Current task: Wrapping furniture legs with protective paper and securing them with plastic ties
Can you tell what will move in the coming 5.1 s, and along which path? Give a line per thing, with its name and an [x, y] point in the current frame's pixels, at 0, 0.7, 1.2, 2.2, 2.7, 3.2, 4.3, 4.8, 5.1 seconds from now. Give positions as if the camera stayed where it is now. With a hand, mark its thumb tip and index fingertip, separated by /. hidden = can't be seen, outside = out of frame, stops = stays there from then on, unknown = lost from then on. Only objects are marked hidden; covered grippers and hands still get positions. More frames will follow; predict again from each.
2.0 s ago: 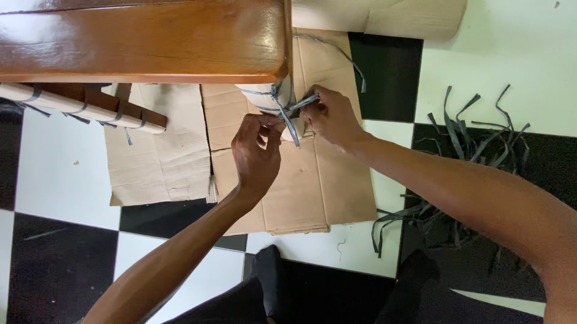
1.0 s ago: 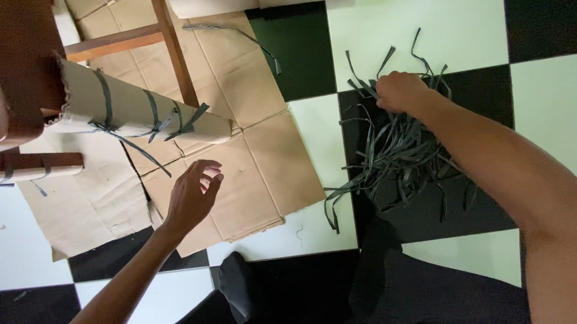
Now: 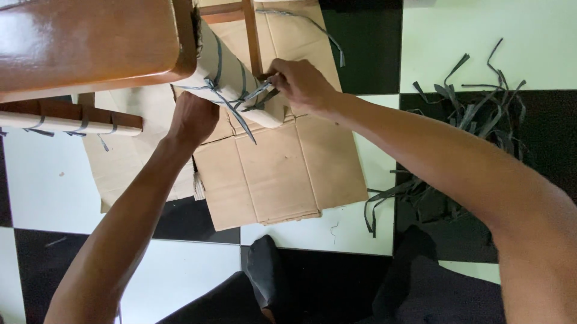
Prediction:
dark gray plastic tie: [267, 79] [285, 120] [260, 122] [265, 125] [268, 121] [273, 112] [273, 109] [269, 113] [270, 108]
left hand: [213, 96]/[215, 98] [244, 140]/[237, 144] [255, 145]/[253, 148] [257, 134]/[254, 122] [261, 125]/[266, 128] [251, 118]/[254, 123] [256, 123]/[260, 124] [253, 117]/[256, 120] [261, 119]/[261, 118]
right hand: [271, 82]/[272, 82] [297, 118]/[287, 114] [278, 118]/[274, 119] [274, 126]/[275, 128] [279, 123]/[276, 124] [292, 104]/[294, 102] [294, 98]/[294, 96] [279, 102]/[279, 102] [279, 103]/[281, 106]

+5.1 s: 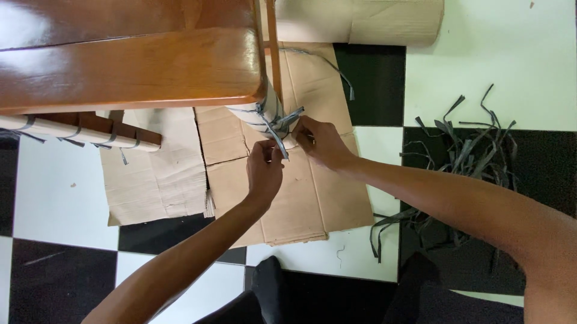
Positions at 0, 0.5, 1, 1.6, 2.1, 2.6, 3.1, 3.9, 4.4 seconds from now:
dark gray plastic tie: [287, 138] [286, 142] [287, 149] [287, 151] [286, 148] [285, 145] stops
left hand: [277, 147]/[276, 147] [284, 146]/[282, 149] [286, 147]/[289, 150] [288, 151]/[288, 154] [283, 153]/[287, 153] [284, 151]/[285, 154] stops
right hand: [296, 134]/[297, 137] [297, 140]/[294, 143] [292, 157]/[289, 162] [295, 153]/[293, 152] [298, 146]/[296, 145] [291, 149]/[292, 146] [288, 145]/[290, 141] [289, 145]/[288, 142] [287, 143]/[291, 137]

